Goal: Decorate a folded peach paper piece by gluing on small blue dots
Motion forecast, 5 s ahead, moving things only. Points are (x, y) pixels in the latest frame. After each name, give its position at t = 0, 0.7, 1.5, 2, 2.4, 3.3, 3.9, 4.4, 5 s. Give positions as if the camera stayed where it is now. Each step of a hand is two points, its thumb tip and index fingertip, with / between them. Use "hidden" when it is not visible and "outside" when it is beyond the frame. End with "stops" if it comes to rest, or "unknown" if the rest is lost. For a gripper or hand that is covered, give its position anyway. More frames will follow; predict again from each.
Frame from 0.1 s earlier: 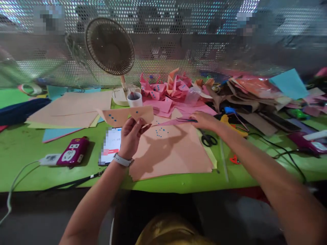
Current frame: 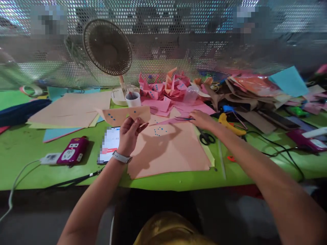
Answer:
folded peach paper with blue dots: (125, 115) (131, 117) (133, 119) (133, 118) (133, 118) (134, 121) stops
metal tweezers: (184, 118) (183, 120) (195, 104) (176, 115) (181, 125) (179, 122) (182, 123) (177, 131) (177, 130)
left hand: (140, 120)/(139, 117) (145, 123)/(145, 120) (147, 124)/(146, 124) (146, 122)/(145, 122) (146, 123)/(145, 122) (148, 125)/(145, 126) stops
right hand: (190, 122)/(188, 120) (186, 123)/(188, 123) (194, 108)/(194, 103) (182, 119)/(179, 115) (178, 127)/(180, 124) (167, 126)/(166, 124) (172, 124)/(172, 124) (166, 134)/(165, 132) (166, 133)/(164, 131)

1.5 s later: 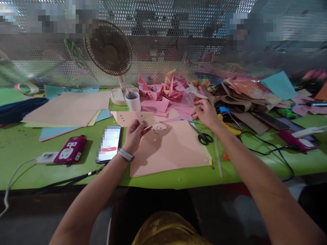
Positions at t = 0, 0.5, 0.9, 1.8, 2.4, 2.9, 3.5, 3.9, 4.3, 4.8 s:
folded peach paper with blue dots: (133, 118) (133, 116) (132, 117) (134, 119) (136, 121) (135, 121) (135, 120) (135, 120) (135, 120) (146, 123)
metal tweezers: (193, 104) (175, 114) (180, 123) (178, 121) (180, 122) (176, 130) (175, 129) (174, 131) (175, 129) (180, 125)
left hand: (147, 123)/(145, 123) (145, 121)/(144, 121) (145, 121)/(144, 121) (148, 123)/(144, 125) (148, 124)/(144, 127) (148, 124)/(143, 127) (148, 124)/(144, 126) (148, 124)/(144, 126) (148, 124)/(144, 127) (158, 128)/(159, 126)
right hand: (192, 108)/(192, 104) (181, 118)/(178, 114) (177, 126)/(179, 123) (166, 124)/(165, 123) (171, 123)/(170, 124) (165, 132)/(164, 131) (165, 132)/(163, 130) (164, 132)/(162, 131) (165, 130)/(164, 129) (170, 124)/(169, 122)

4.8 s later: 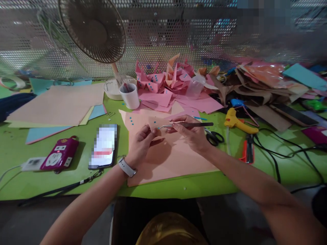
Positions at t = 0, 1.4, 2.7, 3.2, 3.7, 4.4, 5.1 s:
folded peach paper with blue dots: (144, 123) (147, 122) (147, 123) (147, 123) (147, 123) (148, 122) (151, 122)
metal tweezers: (186, 125) (189, 124) (190, 125) (191, 128) (191, 128) (196, 123) (191, 134)
left hand: (158, 129)/(160, 126) (160, 132)/(165, 129) (161, 133)/(163, 136) (161, 132)/(163, 136) (161, 133)/(163, 136) (161, 132)/(164, 134) (163, 136)/(165, 133)
right hand: (173, 124)/(172, 122) (174, 125)/(175, 124) (175, 126)/(176, 125) (176, 127)/(176, 127) (175, 127)/(176, 125) (182, 121)/(179, 115) (173, 127)/(170, 121)

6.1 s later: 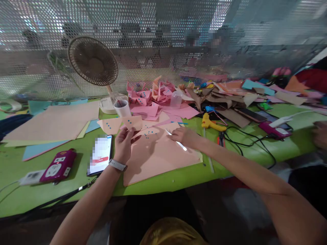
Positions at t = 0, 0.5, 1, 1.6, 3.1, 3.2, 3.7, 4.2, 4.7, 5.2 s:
folded peach paper with blue dots: (121, 125) (123, 125) (128, 125) (130, 125) (130, 125) (131, 124) (128, 125) (128, 124) (126, 123) (120, 123)
metal tweezers: (176, 140) (176, 141) (176, 141) (176, 141) (176, 141) (176, 141) (176, 141) (176, 141) (176, 141) (179, 126)
yellow hot glue gun: (210, 123) (207, 122) (203, 107) (163, 134) (160, 137) (161, 136) (188, 117) (211, 121) stops
small blue dot: (131, 123) (134, 123) (138, 125) (141, 126) (141, 127) (141, 126) (138, 125) (138, 124) (137, 123) (131, 122)
left hand: (135, 129)/(134, 128) (138, 130)/(137, 128) (140, 130)/(141, 129) (143, 131)/(144, 131) (143, 132)/(144, 131) (143, 132)/(144, 130) (141, 131)/(142, 129) (142, 130)/(142, 129) (140, 129)/(140, 129) (135, 128)/(135, 126)
right hand: (175, 137)/(168, 138) (212, 127)/(209, 121) (197, 115)/(195, 111) (160, 140)/(159, 135) (158, 142)/(158, 138) (159, 142)/(160, 138) (177, 123)/(179, 120) (210, 127)/(210, 119) (184, 137)/(188, 136) (177, 127)/(175, 124)

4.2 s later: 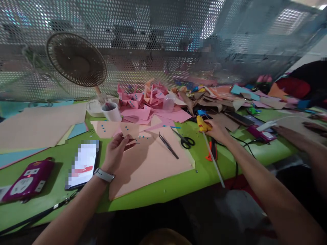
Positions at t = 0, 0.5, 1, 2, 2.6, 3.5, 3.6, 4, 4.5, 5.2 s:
folded peach paper with blue dots: (115, 129) (114, 128) (107, 129) (110, 129) (116, 129) stops
metal tweezers: (169, 146) (169, 146) (171, 131) (153, 137) (156, 129) (152, 131) stops
small blue dot: (127, 129) (126, 128) (119, 127) (121, 128) (124, 129) stops
left hand: (131, 136)/(132, 134) (129, 134)/(129, 134) (123, 134)/(124, 131) (125, 134)/(126, 132) (128, 134)/(127, 135) stops
right hand: (202, 131)/(202, 123) (177, 142)/(181, 141) (169, 133)/(167, 128) (146, 144)/(146, 148) (146, 132)/(146, 132) stops

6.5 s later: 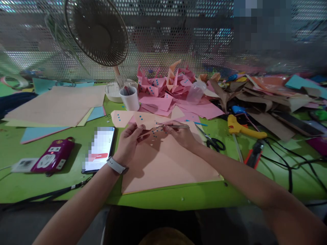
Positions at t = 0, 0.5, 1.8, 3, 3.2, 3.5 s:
folded peach paper with blue dots: (133, 118) (133, 119) (139, 121) stops
metal tweezers: (173, 127) (174, 127) (181, 128) stops
small blue dot: (142, 118) (141, 119) (150, 123) stops
left hand: (146, 127)/(145, 127) (146, 127)/(144, 126) (154, 129)/(154, 130) stops
right hand: (165, 127)/(162, 127) (166, 128)/(163, 126) (169, 127)/(167, 126) (170, 125)/(169, 124) stops

